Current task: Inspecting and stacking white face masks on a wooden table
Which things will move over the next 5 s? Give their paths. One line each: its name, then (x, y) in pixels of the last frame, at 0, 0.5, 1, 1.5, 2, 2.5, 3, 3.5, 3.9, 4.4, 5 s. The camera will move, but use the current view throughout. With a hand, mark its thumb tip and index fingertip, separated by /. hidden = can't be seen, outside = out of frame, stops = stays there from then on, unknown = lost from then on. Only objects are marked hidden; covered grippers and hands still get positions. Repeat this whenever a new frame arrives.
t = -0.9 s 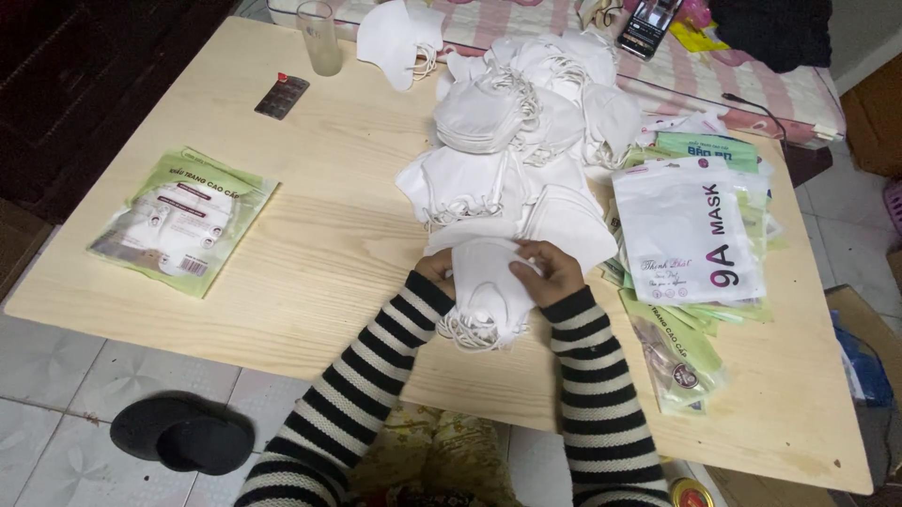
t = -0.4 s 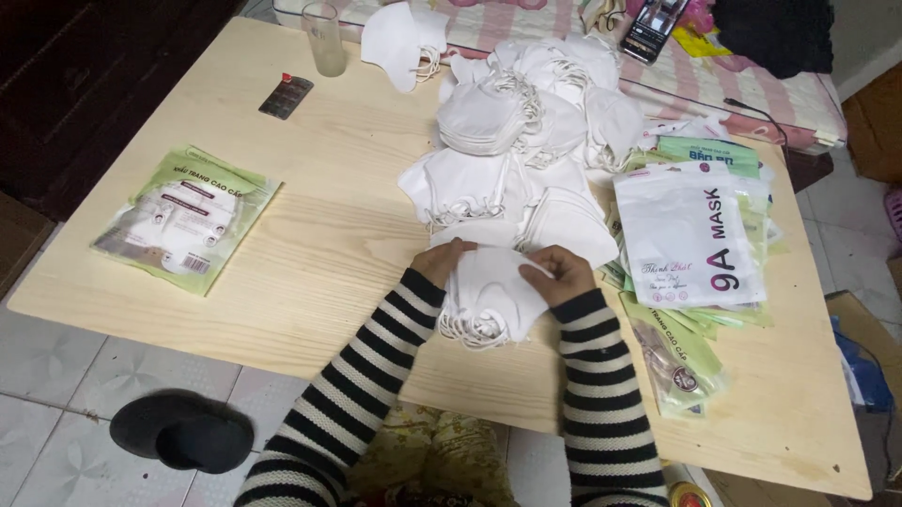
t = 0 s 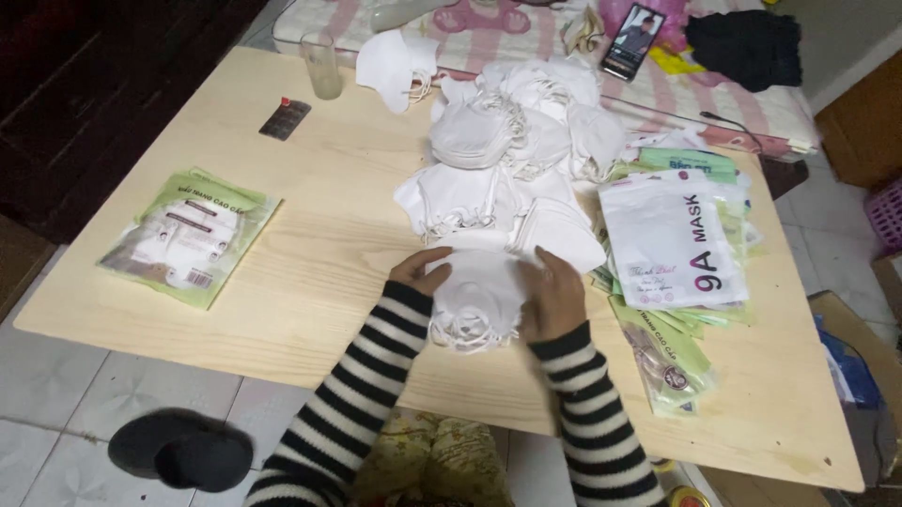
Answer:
stack of white face masks: (476, 297) (469, 377) (475, 361) (472, 356) (472, 343) (477, 364) (460, 397) (450, 394) (467, 367) (449, 381) (443, 385)
left hand: (450, 267)/(447, 248) (443, 319)/(450, 313) (421, 346)/(445, 325) (428, 359)/(440, 317) (432, 362)/(429, 306) (432, 359)/(437, 311) (428, 353)/(427, 327) (435, 395)/(417, 320) (441, 389)/(406, 322) (419, 336)/(447, 333) (425, 317)/(439, 316)
right hand: (528, 292)/(517, 262) (480, 385)/(483, 356) (498, 367)/(525, 321) (465, 393)/(509, 323) (455, 382)/(526, 311) (504, 345)/(526, 309) (481, 392)/(497, 379) (494, 397)/(506, 344) (489, 386)/(496, 367) (440, 417)/(458, 385) (451, 409)/(460, 374)

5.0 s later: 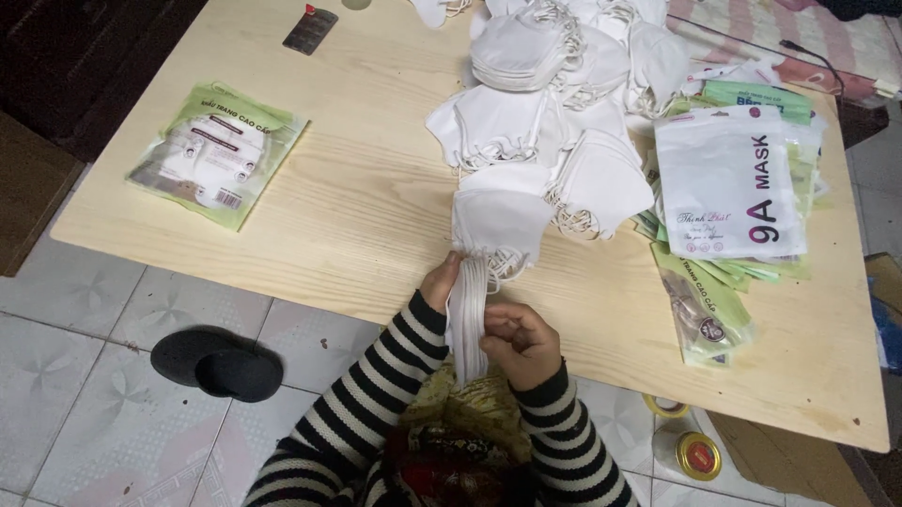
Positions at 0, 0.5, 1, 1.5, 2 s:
left hand: (455, 250)/(467, 252) (455, 259)/(469, 258) (461, 262)/(479, 270) stops
right hand: (479, 341)/(489, 307) (490, 325)/(491, 305) (489, 318)/(507, 280) (485, 328)/(498, 293) (502, 323)/(497, 305)

